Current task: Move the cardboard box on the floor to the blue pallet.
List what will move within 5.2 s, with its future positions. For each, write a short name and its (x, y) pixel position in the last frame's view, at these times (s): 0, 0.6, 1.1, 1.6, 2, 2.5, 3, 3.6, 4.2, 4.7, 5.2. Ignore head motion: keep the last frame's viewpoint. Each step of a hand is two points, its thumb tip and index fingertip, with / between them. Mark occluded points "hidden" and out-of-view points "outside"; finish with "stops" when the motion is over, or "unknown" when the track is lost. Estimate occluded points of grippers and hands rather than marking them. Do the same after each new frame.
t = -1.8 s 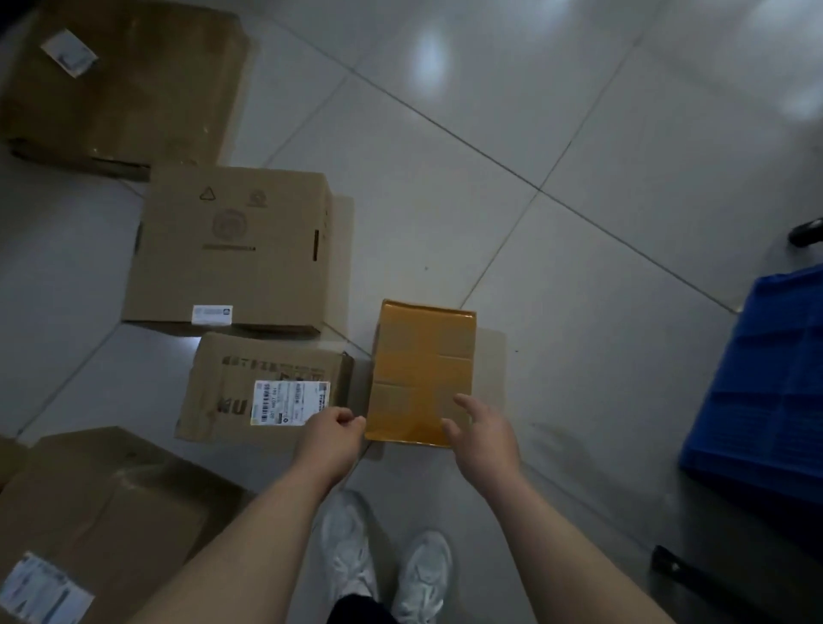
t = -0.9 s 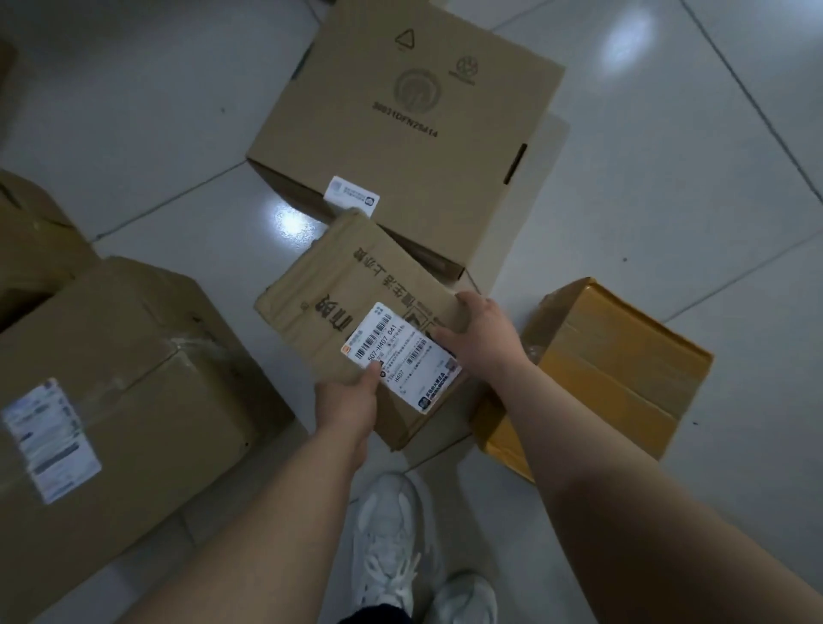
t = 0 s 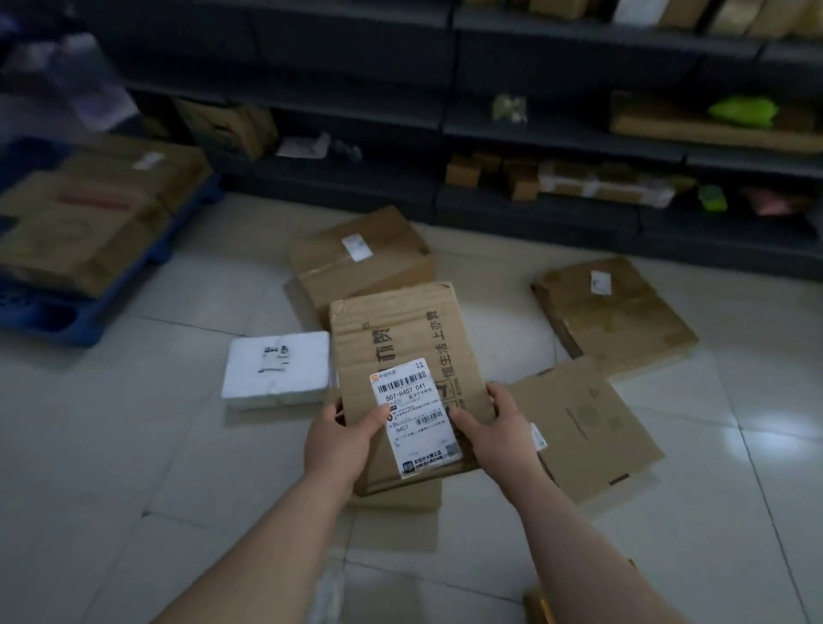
small printed cardboard box with shipping label: (405, 386) outside outside outside outside outside outside outside outside stops
left hand: (391, 403)/(365, 399) outside outside outside outside outside outside outside outside stops
right hand: (453, 409)/(474, 386) outside outside outside outside outside outside outside outside outside/(2, 248) outside/(9, 243)

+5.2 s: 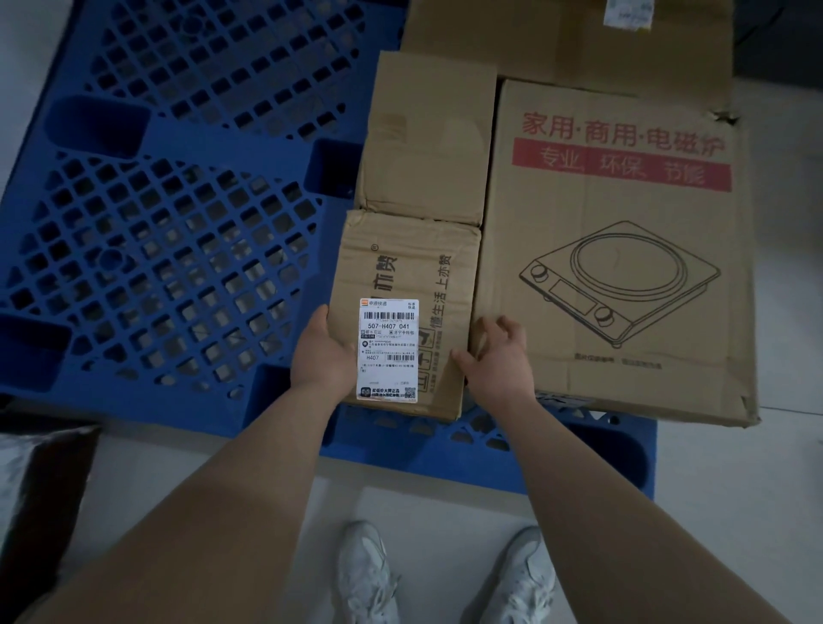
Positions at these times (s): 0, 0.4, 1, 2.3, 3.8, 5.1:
left hand: (345, 343)/(339, 313) (401, 295)/(398, 287) unknown
right hand: (457, 347)/(482, 319) (519, 339)/(531, 298) unknown

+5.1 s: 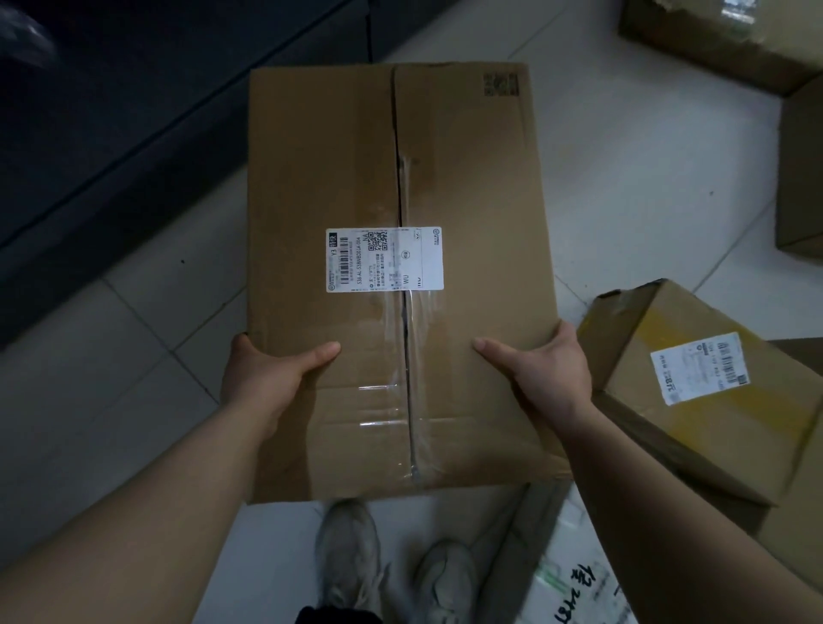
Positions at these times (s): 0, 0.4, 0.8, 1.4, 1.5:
large oblong cardboard box with corner QR code: (401, 280) (318, 335) (55, 555) hidden hidden
left hand: (340, 343)/(272, 332) (197, 443)/(114, 441) outside unknown
right hand: (476, 340)/(535, 326) (422, 393)/(506, 358) outside/(333, 495) unknown

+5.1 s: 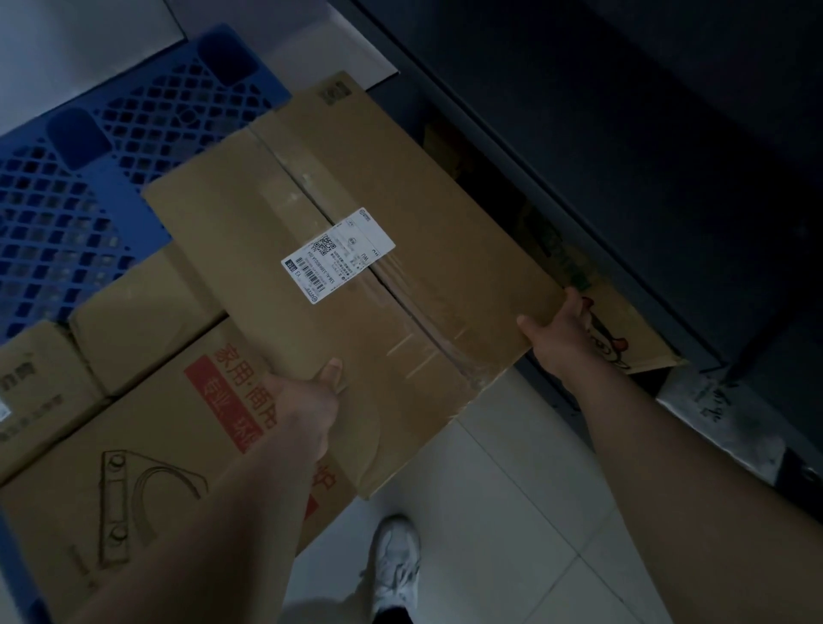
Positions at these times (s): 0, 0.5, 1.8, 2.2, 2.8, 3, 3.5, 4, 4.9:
large oblong cardboard box with corner QR code: (354, 277) (356, 273) (360, 260) stops
left hand: (336, 355)/(282, 367) (312, 407)/(310, 415) unknown
right hand: (520, 311)/(572, 284) (485, 365)/(528, 335) unknown

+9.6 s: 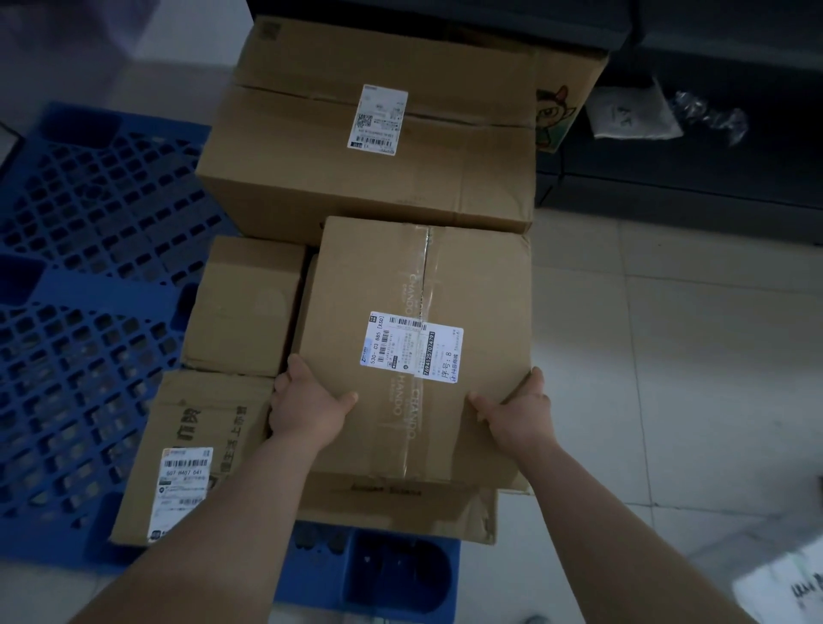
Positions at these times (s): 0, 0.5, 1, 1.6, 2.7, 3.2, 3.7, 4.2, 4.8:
squarish cardboard box with clear tape and label: (414, 354) (418, 358) (412, 354) (397, 394) (425, 362) (420, 353) (407, 321) (407, 318) (420, 322)
left hand: (353, 389)/(293, 358) (366, 387)/(320, 361) (340, 401)/(308, 377) (345, 460)/(307, 453) (362, 430)/(314, 423) (307, 367)/(272, 363) (305, 361)/(270, 345) (304, 362)/(269, 345) (424, 295)/(382, 261)
right hand: (468, 393)/(519, 375) (510, 415)/(564, 386) (503, 420)/(531, 403) (493, 406)/(507, 384) (528, 373)/(531, 374) (532, 344)/(535, 340) (502, 321)/(505, 295) (501, 332)/(514, 303) (682, 383)/(734, 313)

